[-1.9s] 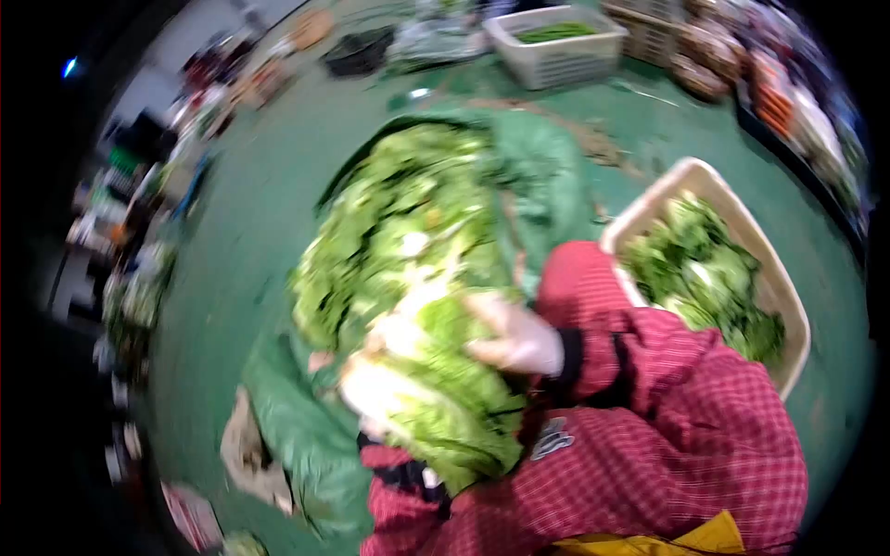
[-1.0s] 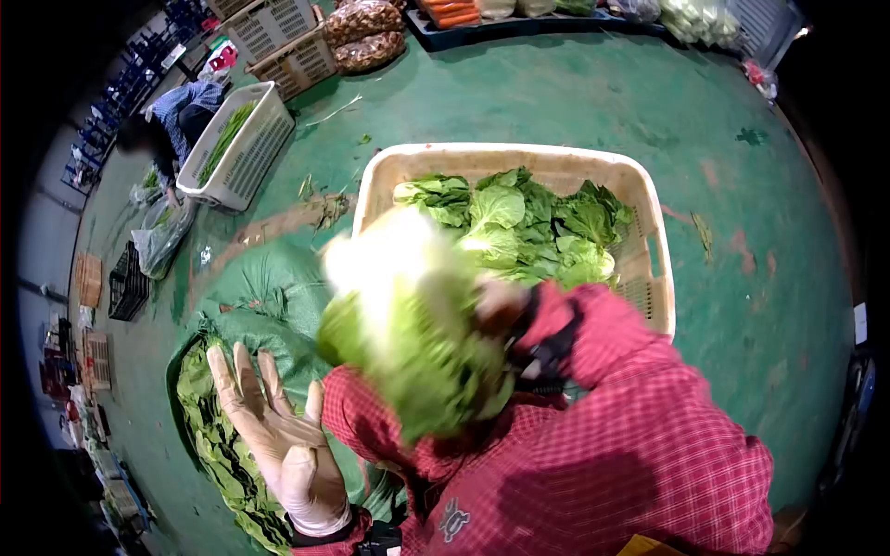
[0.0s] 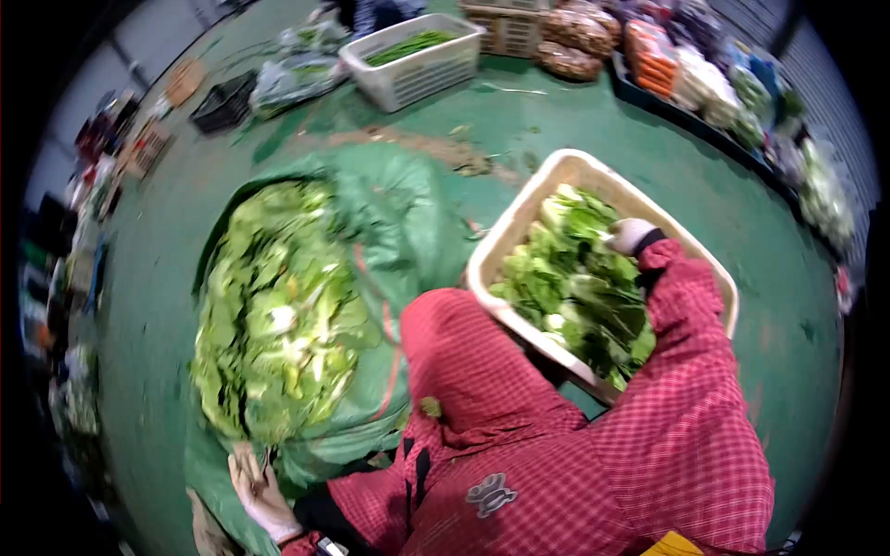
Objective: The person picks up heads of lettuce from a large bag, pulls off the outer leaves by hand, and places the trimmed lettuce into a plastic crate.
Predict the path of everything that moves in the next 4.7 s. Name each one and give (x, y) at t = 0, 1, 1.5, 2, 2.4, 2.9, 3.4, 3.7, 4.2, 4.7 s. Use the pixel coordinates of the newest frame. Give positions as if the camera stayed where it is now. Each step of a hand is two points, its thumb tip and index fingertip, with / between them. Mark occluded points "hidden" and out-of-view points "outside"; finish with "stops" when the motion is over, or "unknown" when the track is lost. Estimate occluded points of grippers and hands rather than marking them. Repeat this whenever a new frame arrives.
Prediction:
lettuce head: hidden (256, 348) (243, 401) (274, 401) (254, 436) (283, 447) (284, 452) (283, 444) (290, 473) (344, 479)
lettuce head: hidden hidden hidden hidden (235, 327) (249, 413) (249, 414) (248, 409) (266, 430) (337, 420)
left hand: (239, 473)/(231, 449) (333, 435)/(329, 412) (279, 407)/(225, 390) (221, 450)/(229, 409) (271, 448)/(240, 417) (296, 456)/(263, 430) (306, 468)/(258, 428) (300, 463)/(261, 427) (284, 500)/(280, 452) (344, 458)/(291, 376)
right hand: (605, 244)/(613, 234) (268, 324)/(246, 301) (237, 402)/(211, 375) (292, 374)/(288, 337) (246, 310)/(245, 317) (235, 383)/(235, 355) (210, 367)/(207, 365) (218, 435)/(202, 395) (252, 372)/(214, 346) (376, 511)/(335, 380)

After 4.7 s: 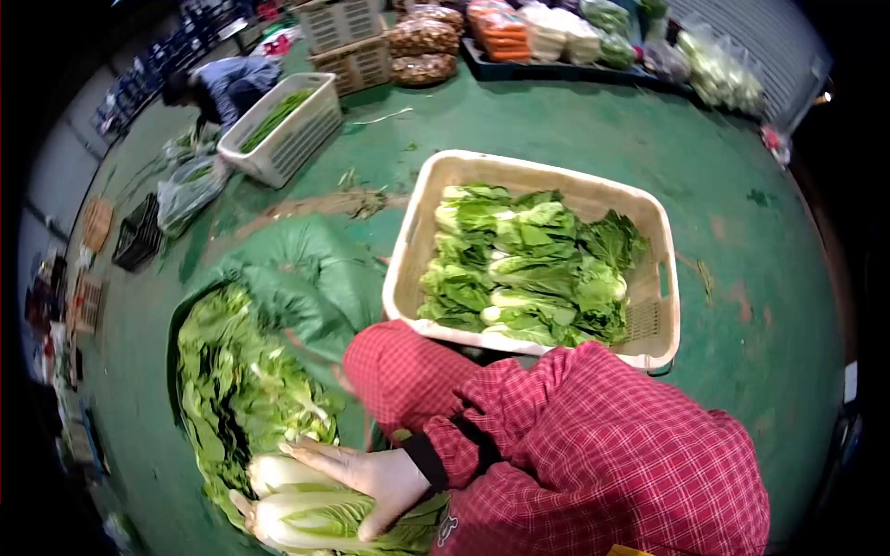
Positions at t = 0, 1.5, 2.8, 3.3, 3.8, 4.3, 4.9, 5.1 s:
lettuce head: hidden hidden hidden (273, 483) (279, 482) (252, 473) (266, 527) (284, 533)
loose lettuce leaf: hidden hidden (283, 460) (332, 481) hidden hidden hidden hidden
left hand: (316, 504)/(258, 455) (372, 480)/(325, 462) (380, 510)/(381, 501) (388, 505)/(389, 501) (377, 504)/(378, 504) (291, 506)/(268, 503) (280, 528)/(251, 535) (300, 527)/(270, 530)
right hand: (372, 543)/(288, 444) (527, 172)/(522, 168) (300, 442)/(276, 446) (262, 476)/(242, 455) (287, 487)/(261, 447) (249, 431)/(247, 436) (296, 524)/(238, 517) (308, 527)/(254, 517)

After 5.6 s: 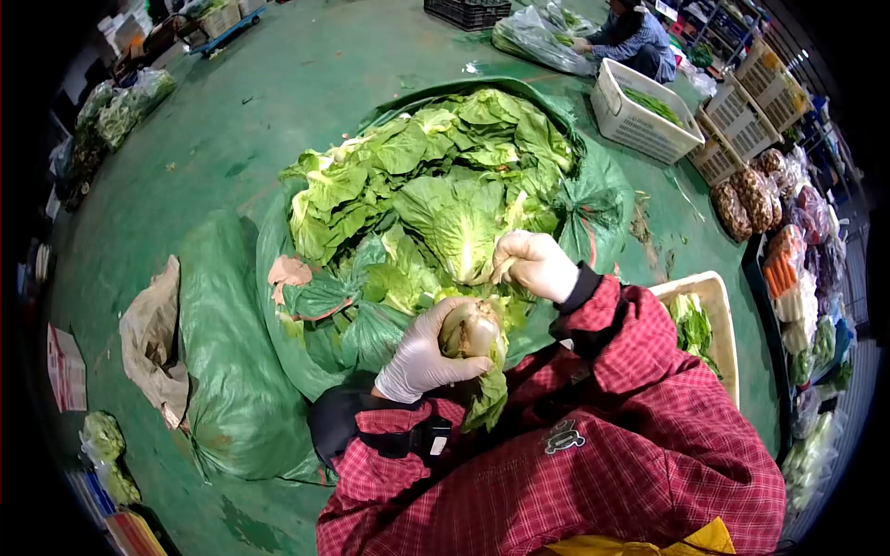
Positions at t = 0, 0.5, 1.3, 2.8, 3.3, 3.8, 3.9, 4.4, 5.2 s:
lettuce head: (477, 347) (463, 355) (449, 329) (535, 339) (578, 375) (498, 410) (561, 409) (533, 407) (486, 430)
lettuce head: hidden hidden hidden (524, 235) (513, 272) (481, 342) (491, 340) (488, 359) (507, 393)
outer lettuce leaf: hidden hidden hidden hidden hidden hidden hidden (626, 375) (610, 183)
left hand: (489, 370)/(474, 303) (482, 345)/(454, 295) (464, 324)/(414, 278) (543, 347)/(530, 298) (565, 376)/(566, 311) (455, 387)/(491, 329) (516, 395)/(554, 323) (506, 344)/(541, 311) (439, 392)/(487, 357)
right hand: (512, 278)/(493, 274) (501, 273)/(484, 264) (448, 298)/(451, 282) (541, 249)/(572, 206) (606, 276)/(605, 227) (669, 334)/(679, 242) (646, 364)/(641, 267) (648, 361)/(613, 312) (583, 234)/(563, 235)

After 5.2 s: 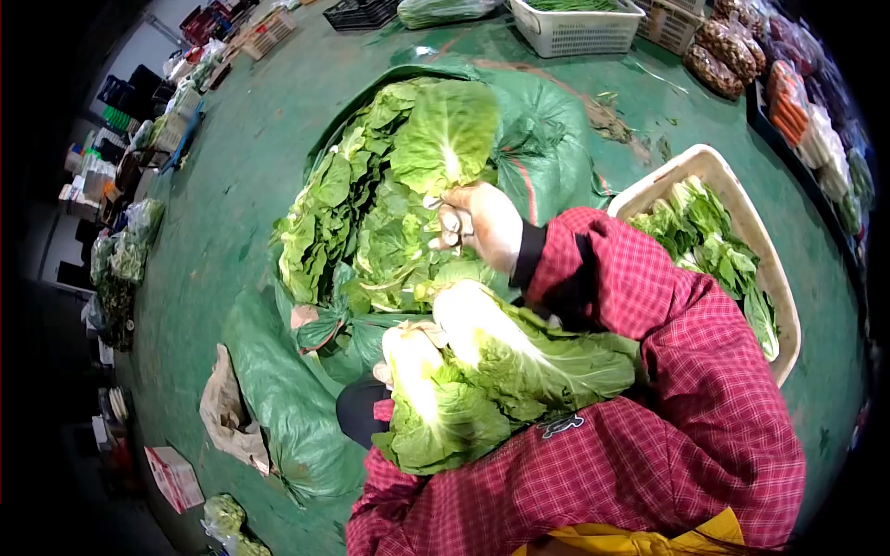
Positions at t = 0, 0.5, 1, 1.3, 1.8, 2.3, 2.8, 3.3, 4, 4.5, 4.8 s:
lettuce head: (434, 403) (438, 384) (384, 284) (387, 286) (384, 325) (443, 375) (497, 267) (717, 300) (703, 358) hidden hidden
lettuce head: (526, 350) (440, 273) (461, 290) (460, 294) (448, 296) (456, 315) (763, 323) (763, 323) (763, 323) hidden hidden
left hand: (383, 380)/(411, 340) (433, 410)/(428, 329) (470, 334)/(438, 291) (457, 339)/(431, 299) (458, 393)/(445, 377) (465, 396)/(431, 351) (540, 241)/(511, 207) (673, 179)/(676, 213) (442, 200)/(463, 204) (372, 273)/(387, 268) (300, 280)/(301, 280)
right hand: (437, 201)/(425, 210) (487, 294)/(446, 204) (569, 231)/(601, 98) (601, 261)/(606, 143) (474, 331)/(439, 323) (487, 347)/(425, 273) (582, 257)/(588, 179) (714, 297)/(724, 266) (713, 362)/(729, 365) (617, 113)/(604, 95) (364, 242)/(314, 198)

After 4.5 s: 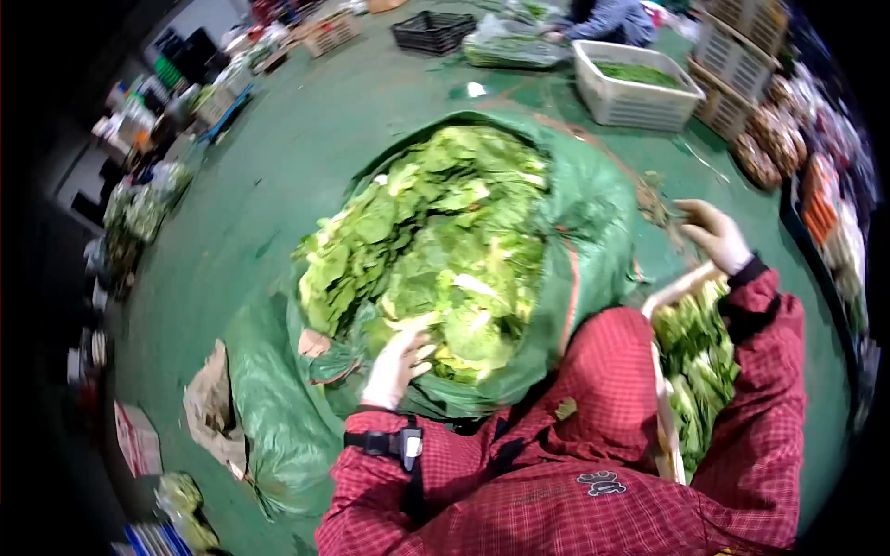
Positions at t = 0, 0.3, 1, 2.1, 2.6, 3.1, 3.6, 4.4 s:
lettuce head: hidden hidden (323, 283) (378, 318) (402, 348) (394, 386) (377, 367) (411, 374)
lettuce head: hidden hidden hidden (476, 257) (457, 296) (418, 363) (382, 325) (423, 333)
left hand: (406, 333)/(420, 328) (324, 316)/(324, 314) (283, 326)/(275, 316) (408, 338)/(373, 305) (385, 364)/(351, 312) (369, 379)/(370, 325) (356, 378)/(354, 328) (400, 373)/(418, 314)
right hand: (684, 228)/(676, 205) (402, 298)/(358, 239) (358, 263)/(327, 261) (486, 270)/(477, 225) (474, 317)/(459, 240) (403, 345)/(381, 304) (349, 295)/(313, 258) (463, 299)/(431, 293)

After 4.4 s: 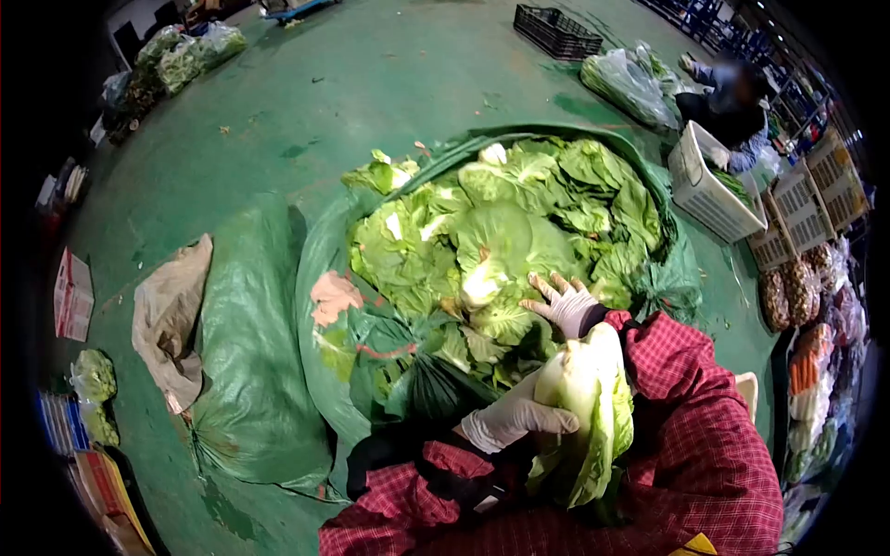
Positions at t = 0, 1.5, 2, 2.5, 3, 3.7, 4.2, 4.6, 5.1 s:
lettuce head: (573, 424) (591, 522) (609, 516) (567, 489) (581, 503) (564, 511) (514, 535) (497, 499) (468, 501)
lettuce head: (609, 382) (621, 476) (633, 483) (589, 461) (603, 470) (584, 473) (559, 490) (552, 438) (518, 464)
large lettuce head: (498, 253) (627, 358) (608, 402) (579, 397) (582, 406) (551, 393) (687, 414) (642, 432) (581, 465)
left hand: (575, 424)/(588, 351) (584, 546)/(614, 448) (611, 516)/(636, 480) (548, 474)/(573, 468) (584, 498)/(599, 469) (568, 511)/(572, 474) (568, 444)/(510, 444) (540, 417)/(484, 398) (477, 523)/(467, 491)
right hand: (558, 327)/(524, 304) (716, 361)/(705, 332) (714, 344)/(689, 324) (693, 442)/(709, 352) (695, 409)/(684, 392) (664, 343)/(640, 308) (773, 432)/(755, 340) (764, 473)/(751, 370) (734, 447)/(720, 375)

